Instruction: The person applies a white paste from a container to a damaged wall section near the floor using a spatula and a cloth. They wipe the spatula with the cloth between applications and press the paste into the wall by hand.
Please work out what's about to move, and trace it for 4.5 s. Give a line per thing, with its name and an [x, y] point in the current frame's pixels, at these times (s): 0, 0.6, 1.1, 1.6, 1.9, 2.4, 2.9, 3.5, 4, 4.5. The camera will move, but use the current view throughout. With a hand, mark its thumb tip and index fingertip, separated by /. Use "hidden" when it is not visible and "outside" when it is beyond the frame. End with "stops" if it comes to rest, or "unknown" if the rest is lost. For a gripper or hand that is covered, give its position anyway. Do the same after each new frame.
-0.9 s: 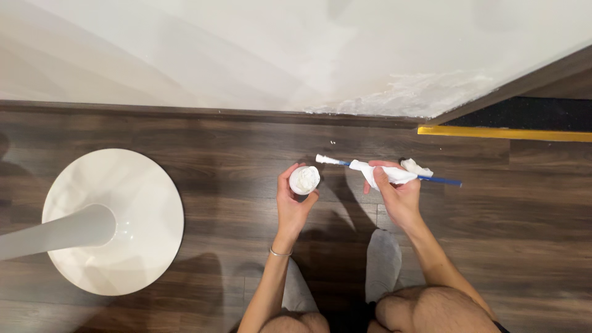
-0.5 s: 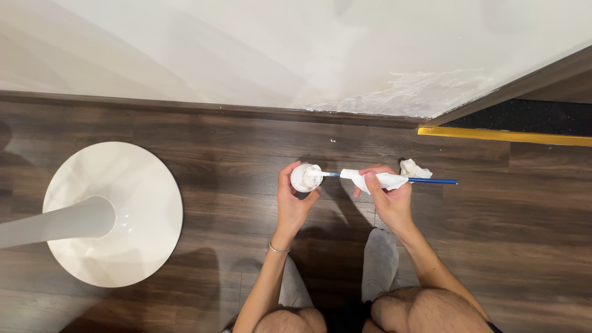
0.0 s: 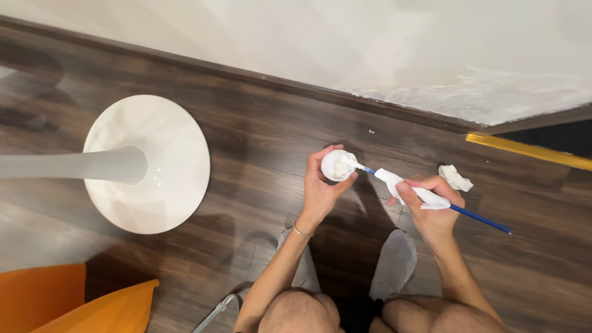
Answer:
blue-handled brush wrapped in white tissue: [426, 197] [401, 194] [384, 200] [396, 200] [387, 197] [391, 198] [418, 181] [424, 125] [432, 127] [420, 128]
left hand: [355, 175]/[334, 148] [354, 175]/[331, 149] [349, 176]/[328, 147] [343, 176]/[328, 144] [346, 179]/[333, 146] [341, 182]/[336, 150] [339, 177]/[330, 146] stops
right hand: [400, 186]/[409, 189] [374, 176]/[384, 183] [359, 183]/[371, 185] [365, 184]/[376, 183] [361, 181]/[370, 181] [362, 187]/[369, 182] [402, 174]/[408, 176] [411, 109]/[418, 121] [421, 107]/[425, 119] [411, 109]/[416, 121]

